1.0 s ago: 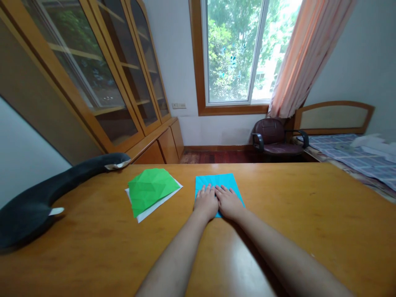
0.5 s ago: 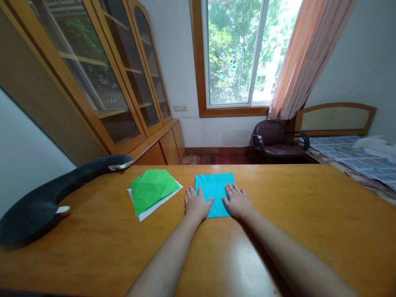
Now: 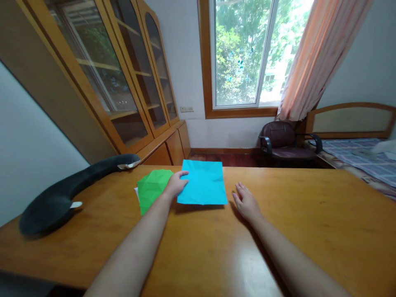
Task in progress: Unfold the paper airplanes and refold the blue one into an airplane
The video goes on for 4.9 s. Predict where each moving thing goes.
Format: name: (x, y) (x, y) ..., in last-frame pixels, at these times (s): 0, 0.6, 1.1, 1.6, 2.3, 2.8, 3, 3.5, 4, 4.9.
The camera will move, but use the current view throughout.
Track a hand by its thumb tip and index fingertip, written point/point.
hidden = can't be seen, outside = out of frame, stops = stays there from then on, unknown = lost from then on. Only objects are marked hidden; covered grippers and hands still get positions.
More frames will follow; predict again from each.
blue paper sheet: (202, 181) (156, 188) (155, 187) (156, 184) (154, 186) stops
left hand: (188, 181)/(189, 172) (139, 187)/(138, 181) (172, 181)/(161, 181) (172, 172)/(166, 169) (220, 206)/(215, 191) (221, 205)/(215, 191) unknown
right hand: (234, 194)/(235, 185) (234, 194)/(234, 189) (234, 195)/(232, 191) (237, 198)/(234, 199) (240, 203)/(247, 189) (241, 202)/(247, 190) (241, 202)/(247, 190) (241, 202)/(247, 190) (242, 201)/(247, 191) (245, 197)/(241, 195)

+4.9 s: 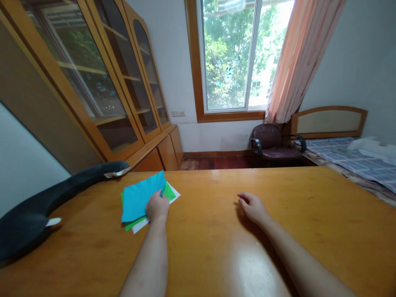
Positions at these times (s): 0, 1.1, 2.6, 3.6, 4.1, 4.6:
blue paper sheet: (144, 196) (225, 193) (219, 194) (221, 197) stops
left hand: (162, 194)/(160, 191) (214, 213)/(228, 207) (203, 206)/(204, 206) (204, 199)/(199, 182) (205, 200)/(207, 196) (217, 205)/(221, 199)
right hand: (239, 199)/(235, 197) (253, 193)/(258, 181) (238, 206)/(234, 204) (238, 199)/(238, 189) (238, 200)/(238, 200) (232, 204)/(230, 208)

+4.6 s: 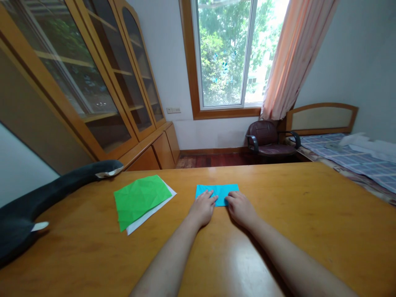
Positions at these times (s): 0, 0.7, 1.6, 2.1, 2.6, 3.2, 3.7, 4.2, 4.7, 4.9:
blue paper sheet: (218, 196) (217, 193) (216, 193) (204, 201) (202, 205) (202, 206) (215, 193) stops
left hand: (214, 203)/(218, 197) (215, 203)/(215, 192) (214, 205)/(214, 196) (212, 194)/(213, 184) (212, 194)/(215, 191) (211, 193)/(215, 191) (195, 186)/(194, 183) (197, 184)/(191, 182) (197, 184)/(194, 183) (197, 184)/(194, 183)
right hand: (229, 202)/(227, 206) (215, 208)/(213, 195) (232, 190)/(236, 181) (222, 198)/(220, 192) (220, 192)/(220, 199) (219, 193)/(220, 200) (232, 184)/(231, 189) (234, 183)/(232, 188) stops

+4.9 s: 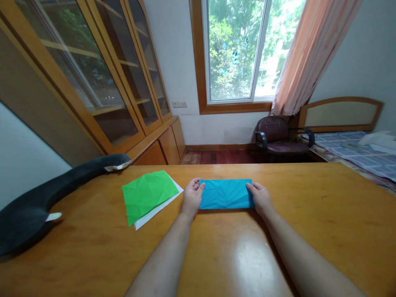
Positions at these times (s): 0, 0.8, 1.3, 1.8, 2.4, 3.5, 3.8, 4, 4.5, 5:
blue paper sheet: (226, 194) (226, 194) (226, 195) (226, 195) (228, 195) (233, 188) (232, 188) (229, 187) (223, 187) (224, 179)
left hand: (206, 182)/(202, 181) (206, 183)/(201, 182) (206, 183)/(199, 179) (206, 186)/(209, 184) (214, 202)/(213, 186) (225, 200)/(219, 190) (224, 201)/(219, 190) (220, 199)/(215, 187) (210, 198)/(208, 185) (215, 193)/(207, 178)
right hand: (246, 183)/(245, 188) (246, 183)/(245, 190) (245, 183)/(245, 190) (245, 183)/(246, 191) (230, 199)/(224, 196) (221, 203)/(223, 209) (222, 203)/(225, 209) (227, 199)/(229, 205) (244, 187)/(244, 192) (238, 188)/(233, 182)

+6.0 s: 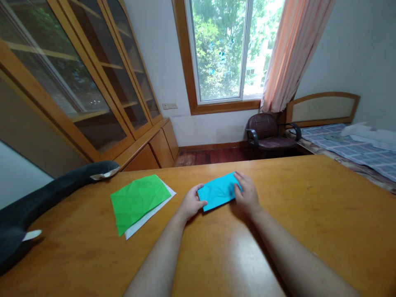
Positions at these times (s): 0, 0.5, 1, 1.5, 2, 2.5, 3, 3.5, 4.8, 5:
blue paper sheet: (220, 191) (227, 199) (227, 199) (215, 179) (216, 190) (216, 189) (215, 190) (216, 190) (216, 190) (214, 186)
left hand: (209, 203)/(205, 185) (209, 208)/(208, 190) (207, 197)/(204, 187) (199, 186)/(198, 183) (199, 206)/(205, 207) (214, 205)/(215, 197) (213, 202)/(216, 201) (209, 202)/(211, 205) (206, 190)/(202, 193) (207, 190)/(201, 183)
right hand: (234, 184)/(231, 174) (218, 201)/(215, 191) (218, 202)/(215, 191) (226, 191)/(224, 175) (231, 197)/(222, 186) (224, 197)/(220, 194) (223, 200)/(219, 197) (224, 201)/(220, 197) (228, 192)/(227, 193) (226, 195)/(226, 194)

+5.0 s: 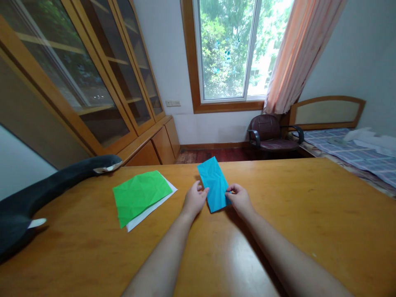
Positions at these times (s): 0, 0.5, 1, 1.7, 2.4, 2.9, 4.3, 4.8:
blue paper sheet: (215, 184) (208, 187) (212, 205) (219, 203) (216, 202) (214, 202) (215, 206) (217, 201)
left hand: (208, 188)/(202, 181) (198, 187)/(201, 177) (206, 196)/(213, 189) (210, 190)/(210, 189) (201, 192)/(200, 189) (200, 190)/(198, 189) (200, 194)/(201, 196) (200, 191)/(199, 190)
right hand: (226, 194)/(227, 193) (231, 184)/(233, 177) (227, 193)/(225, 190) (230, 189)/(229, 187) (232, 183)/(233, 182) (232, 184)/(234, 182) (232, 188)/(232, 191) (234, 183)/(235, 185)

